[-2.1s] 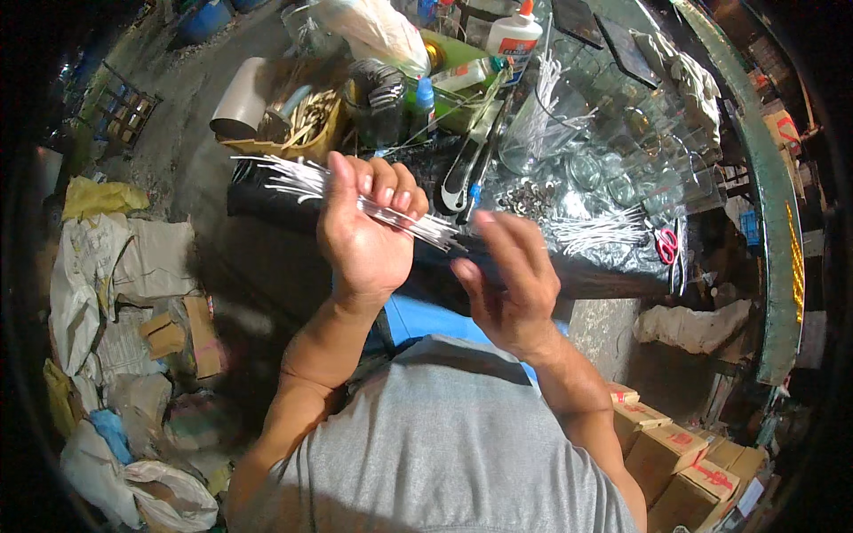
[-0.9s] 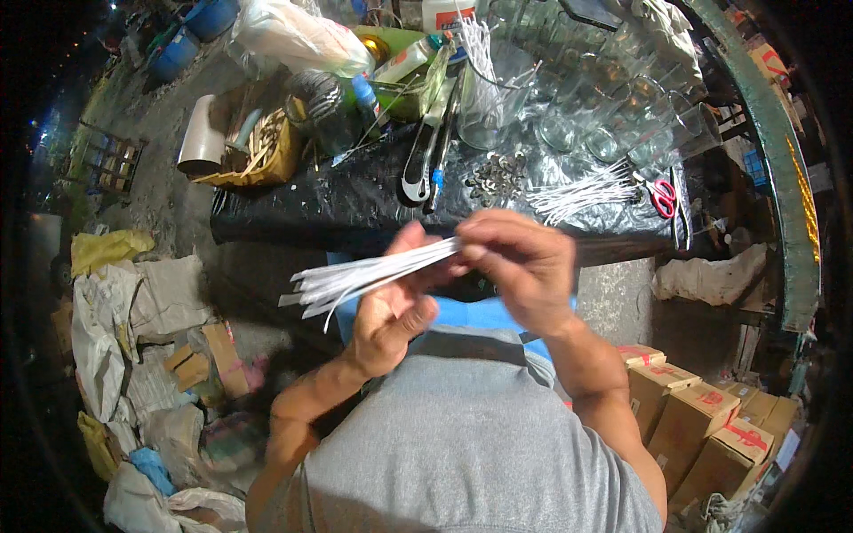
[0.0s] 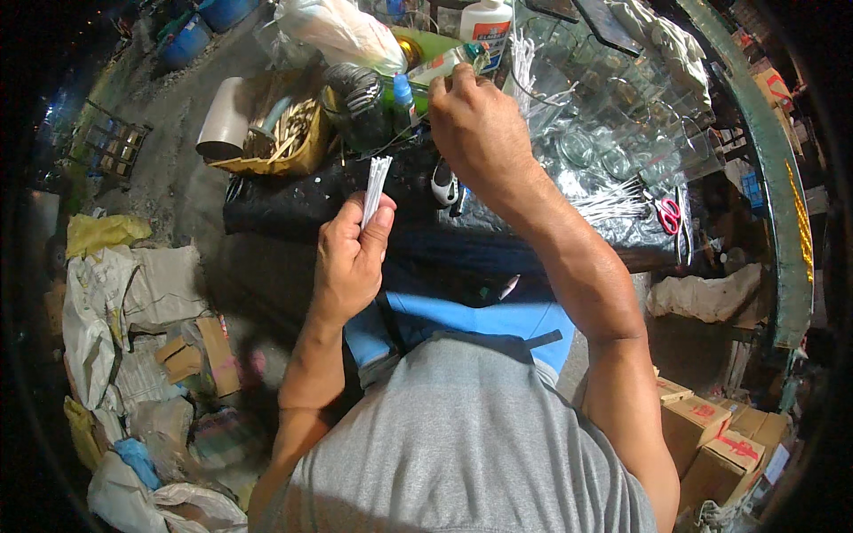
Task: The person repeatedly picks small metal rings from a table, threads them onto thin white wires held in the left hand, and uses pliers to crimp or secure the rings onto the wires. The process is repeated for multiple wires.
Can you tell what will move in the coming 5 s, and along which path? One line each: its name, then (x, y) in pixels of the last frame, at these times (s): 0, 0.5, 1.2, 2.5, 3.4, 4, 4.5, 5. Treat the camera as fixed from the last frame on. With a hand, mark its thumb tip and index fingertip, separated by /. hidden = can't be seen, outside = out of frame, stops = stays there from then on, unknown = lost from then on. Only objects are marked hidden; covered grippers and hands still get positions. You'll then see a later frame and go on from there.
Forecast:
bundle of white wires: (371, 207) (353, 202) (399, 275) (444, 265) (464, 250) (466, 249) (460, 250) (458, 243)
single white wire: (391, 143) (400, 143) (455, 264) (475, 251) (480, 288) (468, 300) (475, 302) (476, 302)
left hand: (388, 208)/(391, 216) (376, 196)/(361, 196) (420, 281)/(412, 272) (467, 276)/(466, 271) (503, 259)/(505, 256) (492, 257)/(497, 261) (494, 261)/(493, 260) (495, 259)/(498, 233)
right hand: (445, 109)/(443, 86) (437, 147)/(432, 130) (507, 271)/(497, 250) (507, 252)/(511, 247) (517, 248)/(507, 243) (509, 255)/(506, 243) (559, 250)/(569, 233) (672, 234)/(688, 216)

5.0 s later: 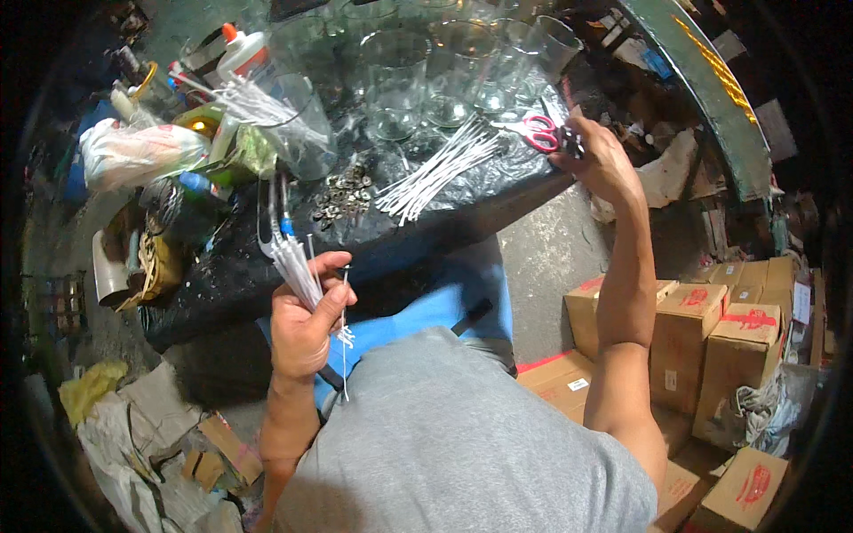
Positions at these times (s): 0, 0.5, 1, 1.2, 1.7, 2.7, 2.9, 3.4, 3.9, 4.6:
bundle of white wires: (305, 285) (315, 283) (315, 284) (312, 287) (321, 284) (380, 237) (419, 149) (302, 285) (319, 293) (340, 293)
metal needle-nose pliers: (564, 129) (592, 131) (474, 293) (467, 288) (410, 295) (507, 225) (530, 210) (365, 206) (348, 205) (388, 233)
single white wire: (344, 333) (346, 337) (346, 336) (347, 341) (347, 342) (410, 226) (458, 164) hidden hidden hidden
single white wire: hidden hidden hidden hidden hidden hidden hidden (325, 257) (338, 266) (365, 273)
small metal ring: (346, 268) (351, 267) (351, 268) (351, 278) (361, 279) hidden hidden hidden hidden hidden
left hand: (345, 284)/(344, 253) (352, 284)/(351, 256) (349, 285)/(352, 260) (350, 291)/(350, 266) (360, 292)/(359, 273) (398, 237)/(393, 229) (413, 169)/(401, 160) (316, 280)/(319, 272) (330, 282)/(337, 276) (359, 284)/(363, 274)
right hand: (561, 149)/(573, 121) (593, 141)/(604, 136) (492, 299)/(464, 298) (454, 317)/(433, 319) (411, 314)/(420, 303) (497, 235)/(496, 224) (520, 227)/(519, 214) (394, 216)/(394, 200) (377, 206)/(373, 193) (383, 254)/(382, 237)

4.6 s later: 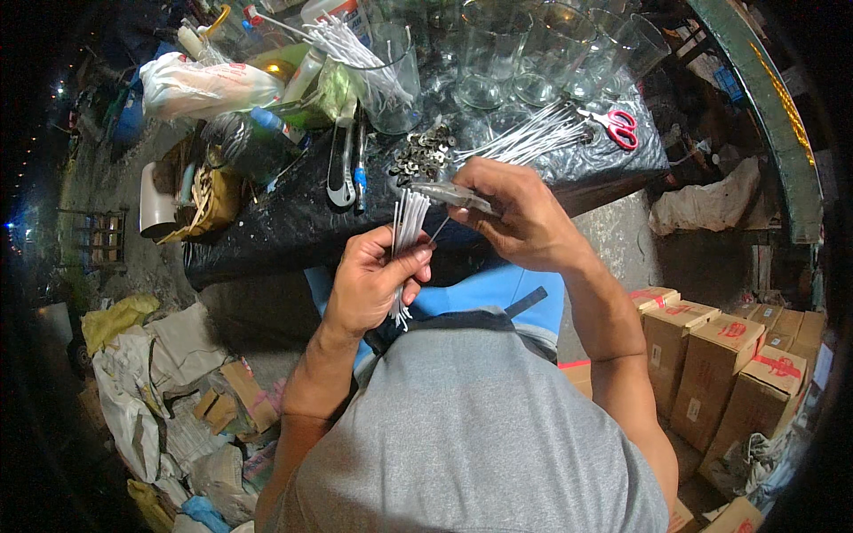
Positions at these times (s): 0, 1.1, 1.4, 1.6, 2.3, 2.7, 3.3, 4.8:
bundle of white wires: (404, 253) (448, 249) (448, 247) (448, 250) (434, 244) (433, 239) (456, 225) (377, 239)
metal needle-nose pliers: (467, 199) (540, 210) (546, 213) (544, 214) (531, 227) (505, 251) (514, 253) (431, 162)
single white wire: (433, 237) (474, 247) (475, 244) (474, 244) (461, 246) (458, 239) (477, 233) hidden
small metal ring: hidden (485, 230) (488, 229) (487, 229) (472, 226) (466, 218) (485, 219) hidden
left hand: (425, 247)/(430, 237) (475, 244)/(477, 246) (475, 241)/(478, 246) (474, 240)/(479, 247) (462, 235)/(465, 232) (462, 227)/(464, 222) (485, 226)/(482, 230) (392, 210)/(391, 206)
right hand: (457, 220)/(459, 202) (494, 232)/(486, 222) (499, 229)/(489, 222) (499, 230)/(489, 222) (501, 237)/(501, 223) (489, 271)/(519, 271) (493, 265)/(516, 267) (457, 166)/(451, 157)

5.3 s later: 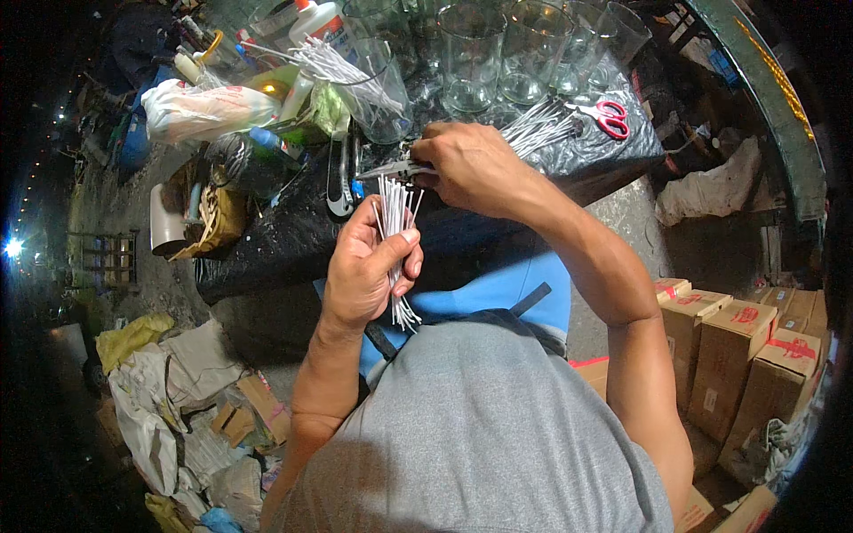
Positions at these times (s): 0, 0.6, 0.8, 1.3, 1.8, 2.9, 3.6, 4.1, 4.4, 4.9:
bundle of white wires: (395, 249) (386, 244) (378, 250) (389, 243) (401, 241) (393, 242) (392, 243) (401, 236) (401, 241) (437, 156)
metal needle-nose pliers: (409, 168) (418, 149) (411, 179) (473, 135) (489, 156) (486, 177) (471, 220) (477, 221) (543, 196) (643, 152)
single white wire: (414, 213) (405, 206) (391, 212) (408, 209) (431, 210) (416, 220) (416, 219) (425, 213) (447, 213) hidden
small metal ring: hidden hidden hidden (438, 166) (440, 191) (422, 199) (422, 199) (432, 198) (473, 190) hidden
left hand: (413, 231)/(409, 218) (398, 216)/(401, 210) (384, 219)/(388, 212) (405, 210)/(408, 206) (428, 209)/(432, 213) (415, 208)/(417, 207) (417, 208)/(417, 201) (430, 210)/(428, 198) (431, 227)/(433, 224) (479, 141)/(466, 132)
right hand: (422, 179)/(431, 162) (436, 166)/(443, 152) (439, 183)/(437, 170) (438, 166)/(437, 155) (446, 185)/(438, 181) (446, 202)/(441, 186) (466, 242)/(497, 234) (459, 244)/(490, 233) (525, 203)/(526, 196) (644, 171)/(647, 145)

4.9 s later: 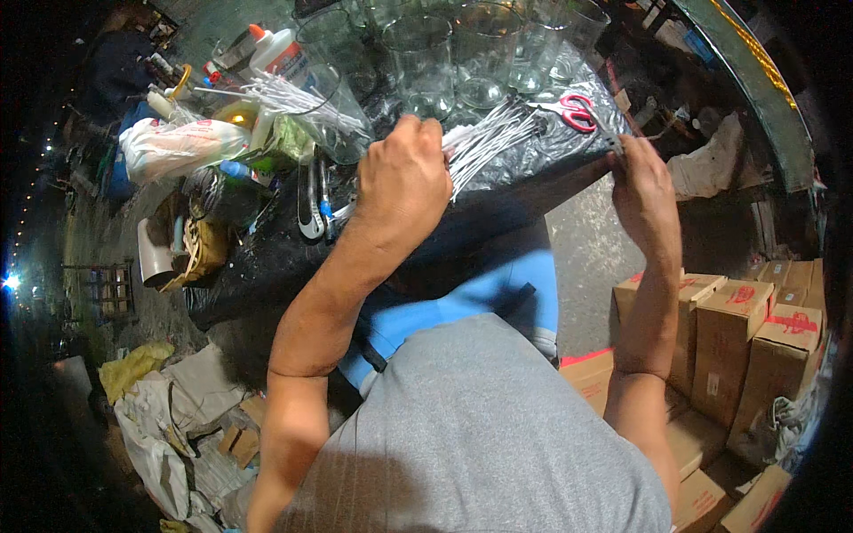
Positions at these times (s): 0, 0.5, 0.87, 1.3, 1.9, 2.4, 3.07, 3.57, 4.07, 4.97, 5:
bundle of white wires: (400, 171) (338, 284) (364, 290) (376, 280) (387, 272) (385, 275) (383, 272) (374, 272) (374, 272) (386, 217) (390, 212)
metal needle-nose pliers: (613, 143) (395, 203) (383, 190) (450, 196) (466, 208) (464, 246) (454, 246) (453, 250) (447, 252) (588, 141) (596, 143)
single white wire: hidden hidden hidden (400, 247) (413, 245) (413, 249) (406, 251) (393, 245) (396, 246) (430, 175) (437, 172)
left hand: (440, 151)/(426, 144) (345, 249)/(360, 246) (371, 262)/(371, 249) (393, 253)/(394, 249) (407, 250)/(409, 247) (410, 250)/(414, 254) (403, 247)/(409, 255) (390, 243)/(397, 239) (393, 245)/(399, 244) (423, 185)/(413, 190) (428, 181)/(417, 185)
right hand: (616, 162)/(616, 135) (419, 215)/(418, 201) (398, 199)/(397, 186) (412, 232)/(409, 225) (422, 236)/(418, 228) (424, 245)/(423, 234) (419, 249)/(415, 238) (450, 270)/(473, 258) (443, 275)/(463, 254) (592, 162)/(600, 128) (600, 161)/(607, 128)

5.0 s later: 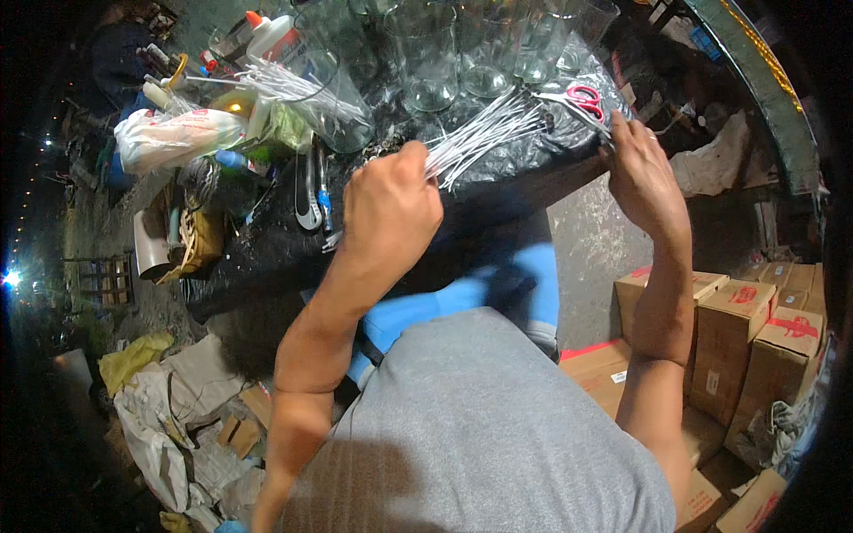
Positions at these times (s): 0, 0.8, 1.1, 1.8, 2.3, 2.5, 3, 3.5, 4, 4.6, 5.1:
bundle of white wires: (389, 197) (457, 119) (402, 126) (373, 283) (367, 278) (374, 275) (377, 274) (376, 274) (361, 278) (365, 275) (374, 273)
metal needle-nose pliers: (602, 132) (597, 177) (569, 172) (397, 158) (447, 174) (456, 187) (462, 201) (459, 223) (459, 246) (443, 246) (459, 240)
single white wire: (439, 157) (520, 106) hidden hidden hidden hidden hidden hidden hidden hidden hidden
single white wire: hidden hidden hidden (385, 252) (388, 250) (399, 248) (409, 247) (408, 247) (384, 246) (393, 246) (410, 241)
small metal ring: hidden hidden hidden hidden (412, 211) (410, 224) (417, 228) (412, 234) (386, 233) (395, 233) (418, 221)
left hand: (429, 167)/(417, 170) (490, 128)/(484, 120) (458, 123)/(441, 104) (384, 269)/(389, 258) (388, 259)/(393, 249) (400, 255)/(399, 243) (412, 251)/(413, 247) (410, 249)/(413, 246) (386, 248)/(387, 235) (393, 250)/(390, 235) (402, 248)/(404, 239)
right hand: (606, 150)/(614, 117) (583, 197)/(582, 177) (549, 191)/(549, 176) (426, 155)/(421, 147) (418, 210)/(416, 199) (421, 225)/(415, 213) (421, 233)/(418, 223) (425, 236)/(418, 228) (446, 264)/(481, 260) (438, 270)/(465, 251) (449, 259)/(459, 248)

